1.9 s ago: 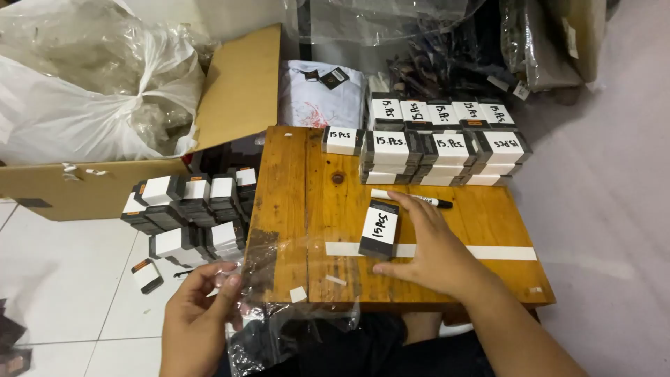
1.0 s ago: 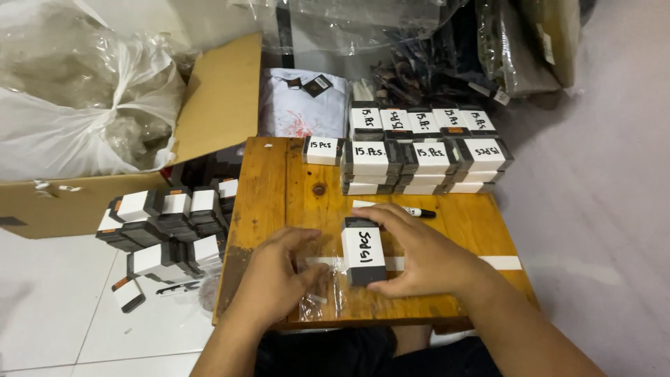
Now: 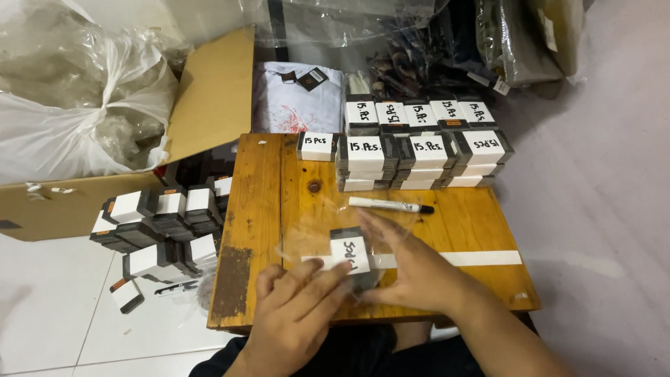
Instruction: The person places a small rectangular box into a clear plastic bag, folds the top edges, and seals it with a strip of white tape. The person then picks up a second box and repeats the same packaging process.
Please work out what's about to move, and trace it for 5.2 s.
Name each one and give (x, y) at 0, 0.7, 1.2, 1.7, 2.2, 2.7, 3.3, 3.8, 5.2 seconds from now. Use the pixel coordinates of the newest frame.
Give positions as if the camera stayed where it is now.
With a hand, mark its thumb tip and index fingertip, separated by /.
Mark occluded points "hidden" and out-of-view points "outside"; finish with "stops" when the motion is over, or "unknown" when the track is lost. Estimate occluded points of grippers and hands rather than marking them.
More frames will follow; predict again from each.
black box with white paper band: (352, 258) (349, 261) (348, 261) (359, 251) (364, 254) (366, 259) (356, 257) stops
clear plastic bag: (340, 251) (342, 255) (335, 250) (367, 253) (356, 245) (356, 261) (351, 258) (351, 257) (356, 262)
left hand: (335, 297)/(349, 281) (300, 308)/(322, 279) (316, 308)/(333, 264) (291, 275)/(250, 209) (347, 257)/(342, 252) (321, 261)/(297, 218) (334, 285)/(339, 237) (338, 286)/(337, 238) (341, 283)/(334, 241)
right hand: (356, 307)/(354, 207) (347, 331)/(352, 270) (332, 304)/(366, 257) (383, 252)/(373, 243) (371, 265)/(415, 197) (376, 281)/(369, 239) (370, 283)/(358, 236) (379, 292)/(366, 236) (386, 314)/(374, 221)

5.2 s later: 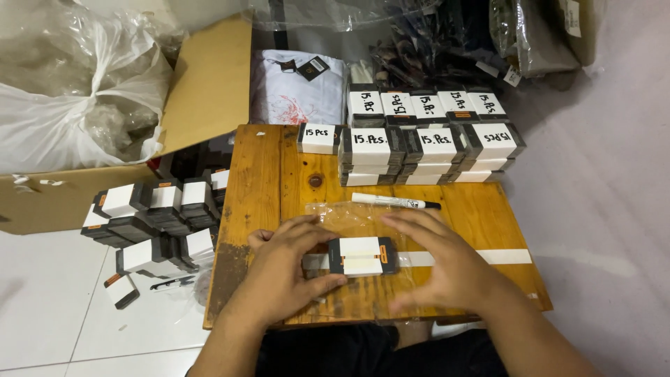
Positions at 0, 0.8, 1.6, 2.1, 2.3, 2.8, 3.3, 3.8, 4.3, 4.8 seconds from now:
clear plastic bag: (361, 260) (357, 245) (356, 234) (356, 231) (356, 230) (356, 230) (356, 229) (358, 225) (356, 224) (351, 223)
left hand: (345, 282)/(338, 238) (341, 299)/(349, 283) (342, 259)/(346, 254) (339, 252)/(342, 253) (336, 251)/(340, 245) (334, 245)/(352, 244) (330, 250)/(353, 236) (365, 268)/(348, 256) (382, 283)/(360, 243) (371, 272)/(358, 240)
right hand: (393, 315)/(380, 217) (393, 297)/(379, 282) (378, 267)/(371, 241) (373, 256)/(370, 240) (377, 253)/(375, 243) (380, 244)/(373, 236) (381, 239)/(375, 232) (379, 235)/(374, 225) (379, 234)/(372, 226) (355, 212)/(347, 191)

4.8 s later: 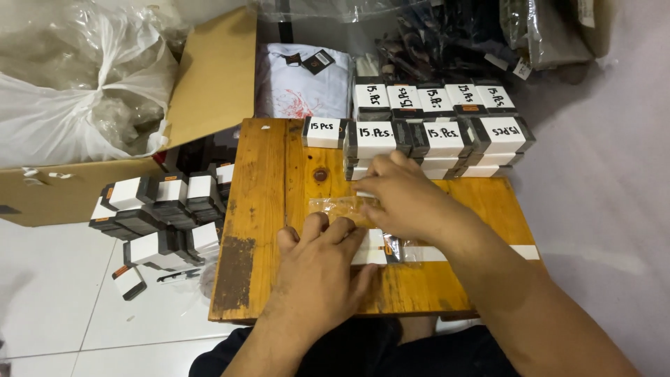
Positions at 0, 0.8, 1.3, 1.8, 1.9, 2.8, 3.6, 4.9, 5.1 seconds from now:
clear plastic bag: (356, 218) (365, 239) (365, 241) (367, 243) (366, 242) (367, 246) (367, 245) (360, 245) (362, 242)
left hand: (376, 266)/(363, 235) (358, 255)/(358, 236) (353, 244)/(347, 221) (344, 237)/(355, 235) (347, 241)/(355, 238) (346, 241)/(352, 243) (359, 262)/(359, 234) (356, 233)/(364, 225) (353, 233)/(361, 226)
right hand: (360, 207)/(352, 185) (372, 245)/(352, 217) (373, 243)/(355, 217) (381, 245)/(359, 217) (383, 245)/(360, 219) (374, 270)/(361, 230) (375, 271)/(361, 223) (355, 297)/(362, 234) (371, 271)/(364, 234)

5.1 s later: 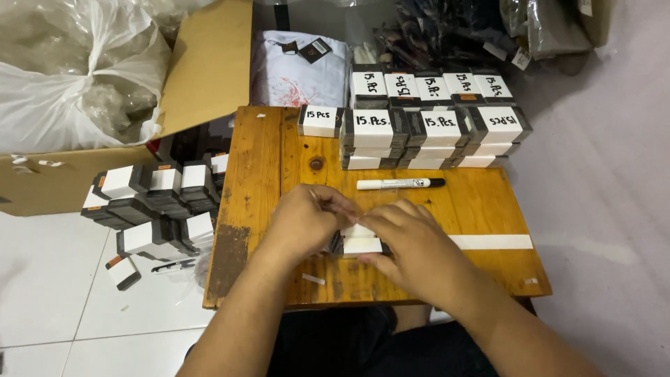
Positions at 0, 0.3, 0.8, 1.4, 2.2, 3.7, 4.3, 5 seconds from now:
clear plastic bag: (357, 230) (358, 219) (358, 217) (361, 219) (361, 221) (356, 220) (346, 222) (337, 221)
left hand: (348, 221)/(356, 214) (334, 213)/(344, 191) (340, 227)/(344, 222) (341, 219)/(346, 220) (337, 221)/(343, 222) (337, 222)/(341, 225) (322, 217)/(330, 215) (537, 308)/(503, 240)
right hand: (366, 258)/(359, 222) (362, 264)/(353, 214) (370, 233)/(372, 212) (378, 222)/(378, 217) (380, 216)/(377, 217) (367, 263)/(358, 228) (361, 267)/(358, 235) (360, 266)/(358, 231)

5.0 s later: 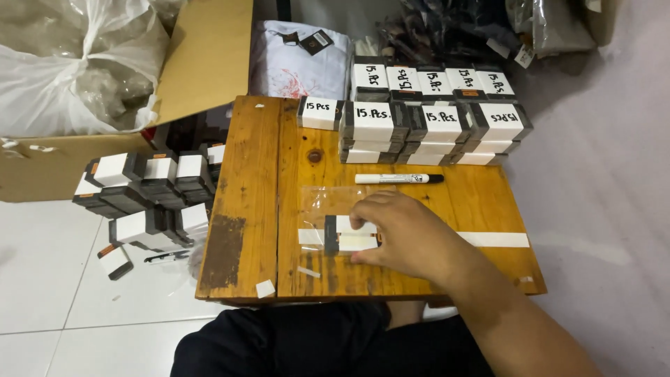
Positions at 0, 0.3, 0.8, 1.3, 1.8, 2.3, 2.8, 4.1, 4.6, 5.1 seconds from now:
black box with white paper band: (355, 234) (357, 233) (363, 236) (363, 235) (372, 238) (370, 238) (368, 238) (363, 238) stops
clear plastic bag: (335, 218) (339, 217) (349, 209) (356, 210) (378, 221) (375, 226) (371, 227) stops
white marker with black cap: (399, 178) (399, 178) (399, 178) (399, 178) (399, 182) (405, 193) stops
left hand: (569, 325)/(529, 247) (416, 287)/(412, 230) (350, 263)/(358, 212) (332, 229)/(351, 229) (344, 231)/(358, 226) (336, 230)/(353, 224) (338, 230)/(346, 225) (354, 259)/(356, 226) (355, 264)/(362, 224) (348, 266)/(357, 223)
right hand: (357, 265)/(356, 228) (358, 263)/(360, 228) (364, 263)/(360, 221) (353, 267)/(358, 197) (384, 194)/(376, 173) (363, 206)/(366, 198) (355, 199)/(361, 199) (351, 197)/(355, 199) (351, 199)/(353, 199) (360, 205)/(359, 204)

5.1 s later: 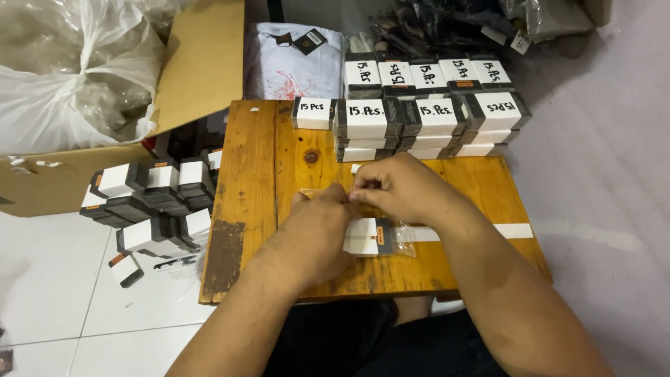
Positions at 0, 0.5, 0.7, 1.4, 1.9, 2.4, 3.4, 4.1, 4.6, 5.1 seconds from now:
clear plastic bag: (366, 225) (366, 233) (367, 235) (358, 217) (358, 214) (359, 213) (354, 215) (365, 214) (366, 218) (364, 226)
left hand: (348, 263)/(356, 219) (344, 258)/(345, 207) (348, 263)/(350, 221) (355, 264)/(356, 225) (346, 266)/(351, 225) (353, 246)/(349, 231) (366, 272)/(356, 240) (347, 253)/(350, 229) (343, 213)/(341, 208) (351, 221)/(353, 215)
right hand: (358, 201)/(357, 200) (368, 218)/(362, 215) (368, 228)/(360, 212) (366, 261)/(360, 224) (370, 260)/(367, 222) (369, 264)/(366, 229) (372, 245)/(362, 226) (375, 266)/(371, 239) (370, 267)/(378, 238) (371, 264)/(377, 238)

